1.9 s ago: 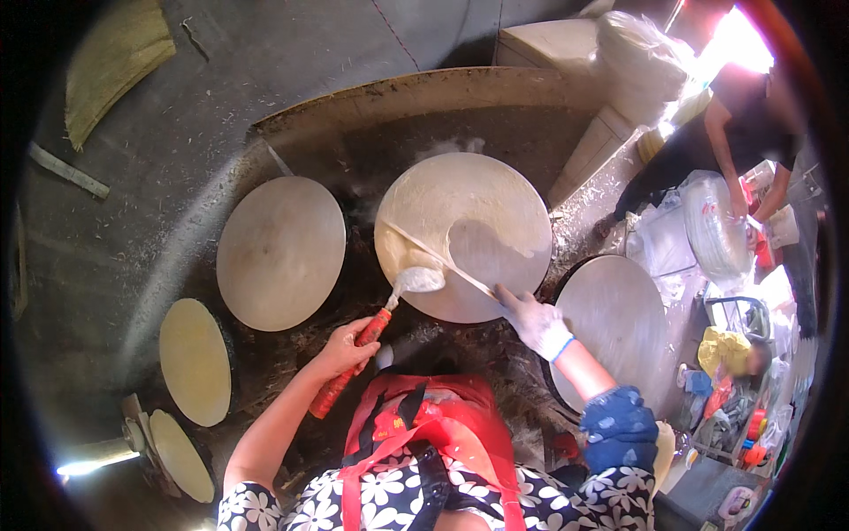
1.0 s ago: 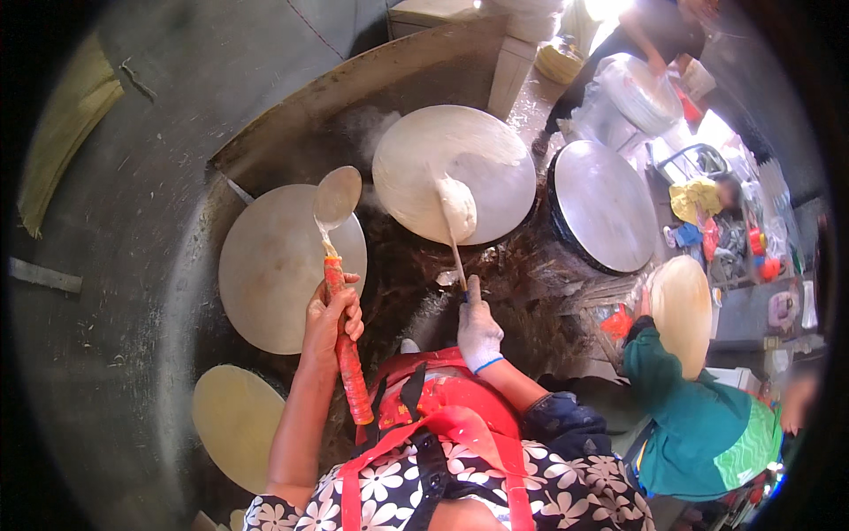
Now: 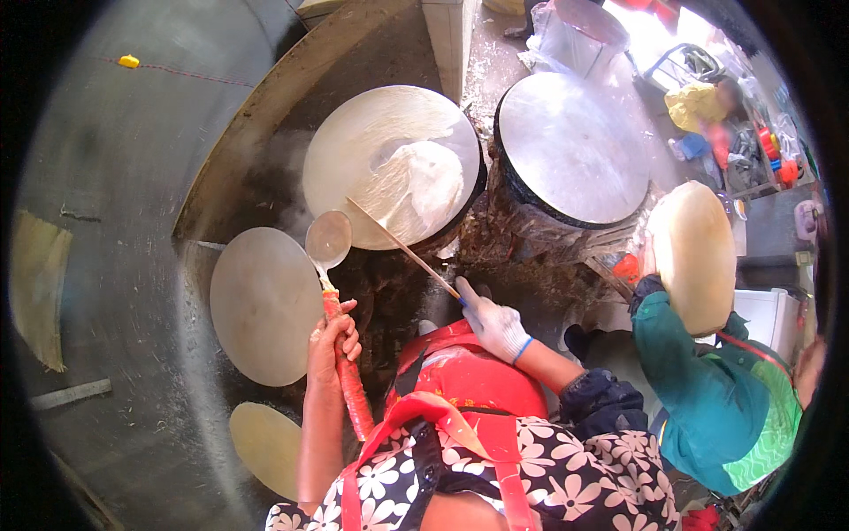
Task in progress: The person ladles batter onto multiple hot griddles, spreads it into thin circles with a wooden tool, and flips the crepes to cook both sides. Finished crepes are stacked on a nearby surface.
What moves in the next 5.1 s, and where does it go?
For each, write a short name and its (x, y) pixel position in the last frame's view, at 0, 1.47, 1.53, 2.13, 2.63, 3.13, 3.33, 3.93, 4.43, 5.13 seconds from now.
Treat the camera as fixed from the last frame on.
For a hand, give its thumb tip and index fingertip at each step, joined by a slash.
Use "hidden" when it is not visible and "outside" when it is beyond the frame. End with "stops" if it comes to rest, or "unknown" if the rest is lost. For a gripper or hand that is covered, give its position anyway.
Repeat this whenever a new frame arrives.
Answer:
metal ladle with red handle: (333, 308) (385, 295) (384, 295) (368, 248) (349, 240) (323, 261) (292, 256) (303, 205) (602, 100) (596, 137)
long wooden spreader stick: (407, 250) (464, 150) (455, 156) (423, 199) (402, 195) (350, 181) (408, 131) (475, 163) (651, 178) (639, 182)
left hand: (348, 317)/(352, 301) (394, 295)/(400, 281) (395, 296)/(402, 282) (376, 237)/(379, 235) (352, 223)/(358, 230) (321, 248)/(337, 242) (285, 246)/(315, 236) (299, 184)/(336, 179) (611, 86)/(623, 100) (600, 140)/(605, 122)
right hand: (472, 309)/(473, 274) (483, 195)/(488, 169) (476, 210)/(479, 183) (440, 257)/(448, 223) (458, 248)/(450, 214) (418, 267)/(411, 226) (456, 218)/(458, 182) (483, 232)/(492, 208) (633, 240)/(642, 226) (626, 249)/(645, 228)

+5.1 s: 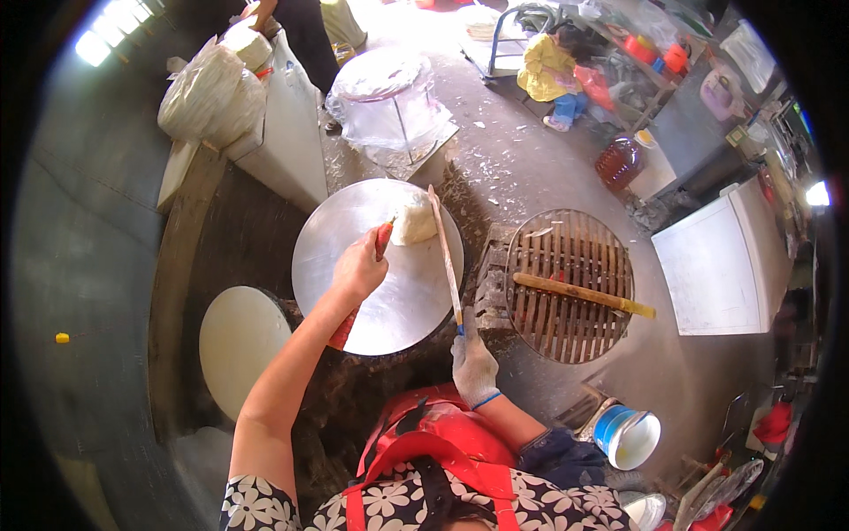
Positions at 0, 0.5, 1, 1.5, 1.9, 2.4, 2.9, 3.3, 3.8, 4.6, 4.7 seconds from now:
metal ladle with red handle: (375, 252) (353, 238) (345, 236) (316, 266) (286, 305) (290, 272) (298, 300) (301, 352) (314, 391) (265, 409) (266, 421)
long wooden spreader stick: (447, 263) (408, 248) (416, 250) (419, 241) (371, 247) (354, 275) (387, 258) (355, 283) (368, 308) (356, 314) (372, 310)
left hand: (379, 255)/(380, 227) (353, 240)/(353, 221) (341, 247)/(342, 226) (317, 277)/(313, 254) (290, 314)/(284, 293) (295, 275)/(287, 255) (305, 308)/(291, 283) (310, 363)/(299, 338) (319, 404)/(310, 376) (275, 414)/(271, 391) (274, 426)/(275, 407)
right hand: (462, 341)/(473, 309) (417, 322)/(430, 292) (417, 319)/(429, 290) (417, 307)/(433, 281) (396, 307)/(400, 279) (416, 333)/(407, 302) (418, 315)/(420, 279) (428, 309)/(408, 280) (451, 320)/(426, 300) (375, 379)/(378, 353) (399, 378)/(402, 351)

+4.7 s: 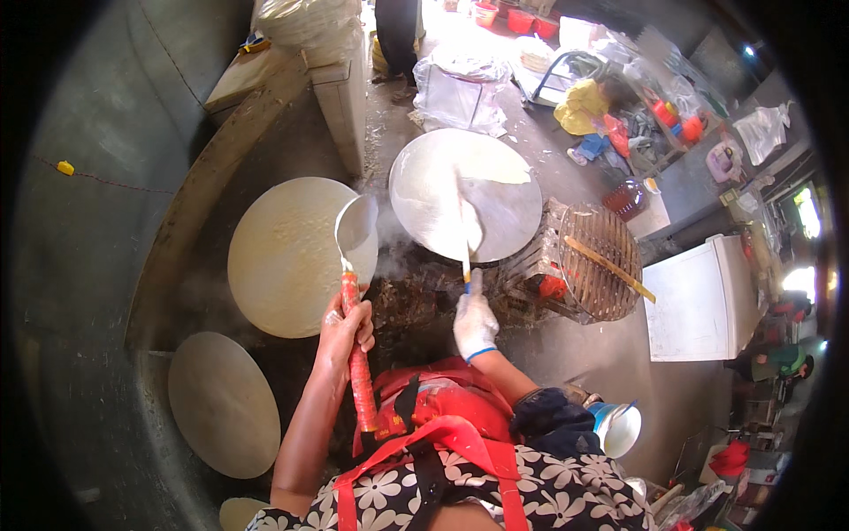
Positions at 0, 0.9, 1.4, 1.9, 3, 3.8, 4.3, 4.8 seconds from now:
metal ladle with red handle: (352, 299) (360, 320) (402, 291) (440, 275) (454, 278) (448, 256) (453, 249) (460, 272)
long wooden spreader stick: (462, 228) (460, 252) (508, 240) (523, 223) (502, 218) (492, 210) (475, 214) (472, 206)
left hand: (369, 302)/(365, 285) (371, 322)/(379, 314) (410, 287)/(415, 285) (445, 271)/(448, 268) (461, 273)/(462, 273) (460, 245)/(457, 251) (465, 234)/(458, 242) (471, 255)/(467, 255)
right hand: (468, 299)/(480, 271) (471, 322)/(482, 293) (530, 309)/(537, 277) (553, 273)/(558, 243) (510, 262)/(513, 235) (503, 283)/(511, 266) (520, 276)/(512, 248) (522, 277)/(517, 245)

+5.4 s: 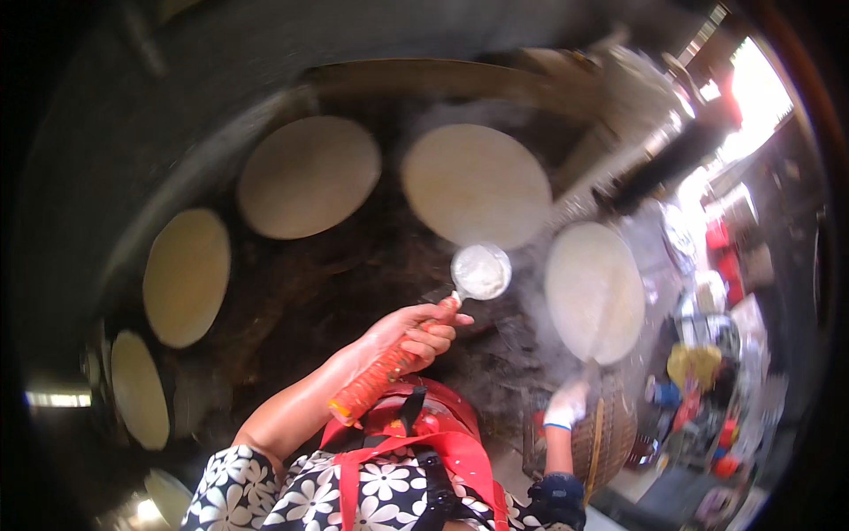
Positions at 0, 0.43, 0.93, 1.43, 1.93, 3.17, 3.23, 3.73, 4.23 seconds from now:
metal ladle with red handle: (427, 325) (277, 345) (219, 449) outside outside (165, 528) (160, 522) (144, 498) (147, 498)
long wooden spreader stick: (600, 332) (483, 234) (224, 306) (174, 394) (135, 462) (106, 329) stops
thin round crepe with browned patch: (170, 498) (170, 498) (170, 498) (170, 498) (186, 528) (133, 401) stops
left hand: (446, 304)/(467, 317) (276, 320)/(298, 322) (209, 440)/(216, 426) outside/(234, 526) outside outside/(157, 515) (163, 529)/(153, 509) (147, 507)/(138, 485) (149, 504)/(140, 483)
right hand: (561, 382)/(580, 366) (474, 326)/(493, 303) (278, 336)/(271, 315) (224, 415)/(217, 399) (171, 485)/(162, 460) (131, 341)/(125, 314) (129, 339)/(123, 312) (131, 340)/(132, 318) (126, 329)/(134, 320)

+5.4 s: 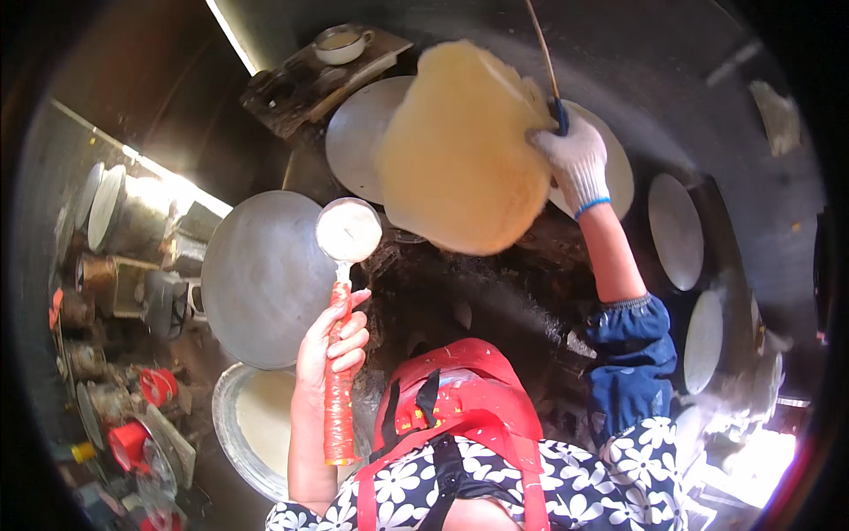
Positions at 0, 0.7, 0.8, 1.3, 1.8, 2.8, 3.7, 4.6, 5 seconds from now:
metal ladle with red handle: (341, 312) (584, 353) (589, 361) (606, 396) (615, 424) (348, 457) (334, 432) outside (257, 517)
long wooden spreader stick: (547, 60) (683, 472) (674, 497) (564, 466) (592, 444) (331, 426) (356, 434) (215, 506) (275, 429)
thin round crepe with browned patch: (464, 149) (617, 476) (610, 503) (573, 512) (585, 514) hidden hidden hidden hidden
thin round pale crepe: (464, 154) (603, 473) (601, 502) (553, 506) hidden hidden hidden hidden hidden
left hand: (340, 301)/(368, 289) (585, 341)/(597, 361) (590, 348)/(600, 369) (609, 385)/(613, 402) (617, 418)/(625, 426) (329, 447)/(342, 448) (322, 428)/(327, 423) outside/(201, 530) (251, 520)/(251, 497)
right hand: (538, 129)/(548, 106) (636, 505)/(652, 504) (630, 529)/(647, 527) (541, 508)/(556, 503) (564, 483)/(583, 480) (375, 431)/(364, 416) (383, 442)/(384, 434) (297, 488)/(247, 483) (351, 424)/(309, 414)

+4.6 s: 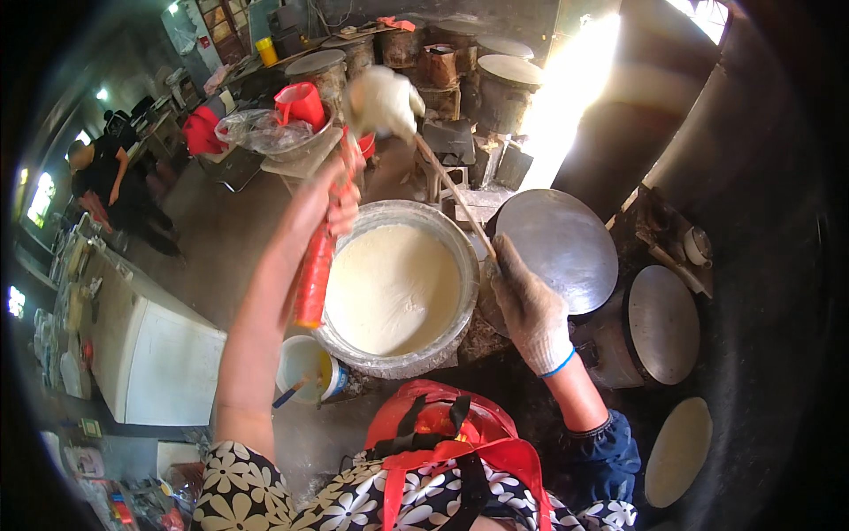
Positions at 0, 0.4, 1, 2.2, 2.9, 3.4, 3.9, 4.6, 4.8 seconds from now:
metal ladle with red handle: (341, 186) (384, 240) (466, 251) (567, 239) (538, 234) (498, 243) (482, 224) (476, 253) (474, 265)
long wooden spreader stick: (454, 196) (486, 265) (558, 303) (607, 268) (586, 256) (569, 243) (560, 240) (573, 239) (546, 230)
left hand: (348, 161)/(368, 167) (382, 233)/(411, 237) (468, 238)/(498, 250) (581, 237)/(577, 229) (542, 238)/(540, 227) (501, 252)/(500, 240) (489, 234)/(486, 216) (476, 262)/(476, 240) (476, 276)/(472, 251)
right hand: (500, 287)/(509, 238) (514, 335)/(523, 296) (601, 374)/(589, 348) (597, 321)/(610, 307) (570, 301)/(585, 292) (566, 287)/(577, 272) (571, 285)/(576, 267) (586, 282)/(590, 262) (576, 268)/(574, 250)

